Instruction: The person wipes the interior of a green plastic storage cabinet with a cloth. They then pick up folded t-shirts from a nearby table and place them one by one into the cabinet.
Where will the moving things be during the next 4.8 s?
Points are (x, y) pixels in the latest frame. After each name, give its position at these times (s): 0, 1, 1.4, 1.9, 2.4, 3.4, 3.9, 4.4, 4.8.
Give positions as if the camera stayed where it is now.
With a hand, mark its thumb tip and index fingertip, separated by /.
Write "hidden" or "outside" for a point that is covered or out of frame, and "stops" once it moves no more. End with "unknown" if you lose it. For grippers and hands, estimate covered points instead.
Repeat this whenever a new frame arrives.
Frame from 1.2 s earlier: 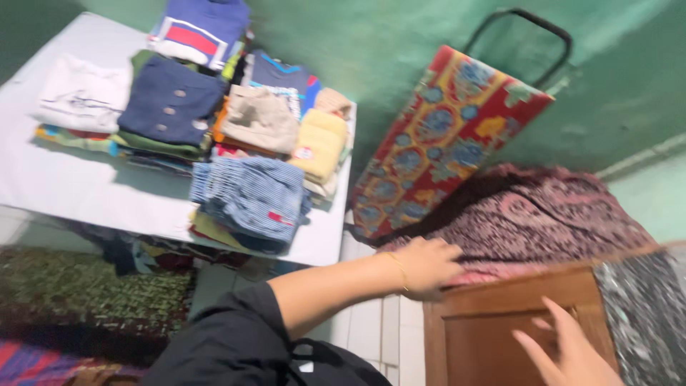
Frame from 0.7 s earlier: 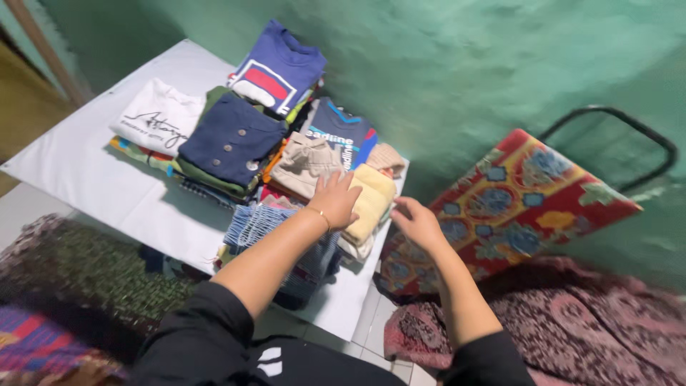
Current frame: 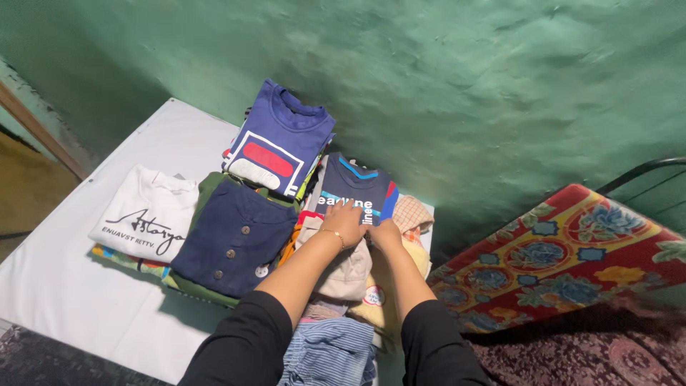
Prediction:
folded slate-blue 'headline' t-shirt bundled with a grey garment: (354, 195) (413, 205) (553, 325) outside hidden hidden hidden hidden hidden
left hand: (366, 228)/(360, 208) (345, 189)/(389, 185) (468, 239)/(528, 251) outside unknown
right hand: (365, 226)/(379, 226) (468, 218)/(457, 208) outside/(558, 348) outside unknown

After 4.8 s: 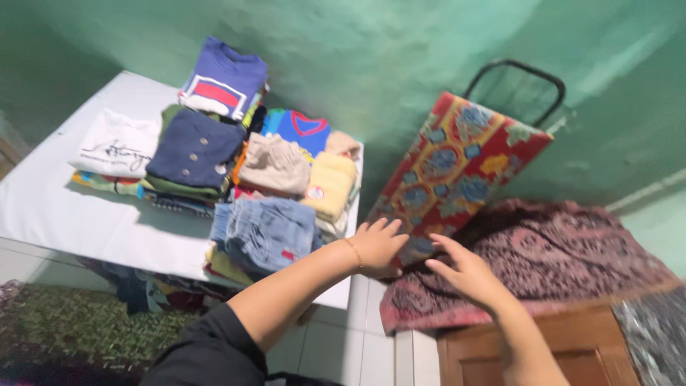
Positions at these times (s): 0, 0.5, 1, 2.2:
left hand: (398, 278)/(407, 236) (318, 161)/(320, 145) (298, 164)/(295, 164) (297, 144)/(286, 124)
right hand: (430, 266)/(433, 238) (349, 168)/(347, 161) (317, 158)/(326, 155) (308, 124)/(308, 127)

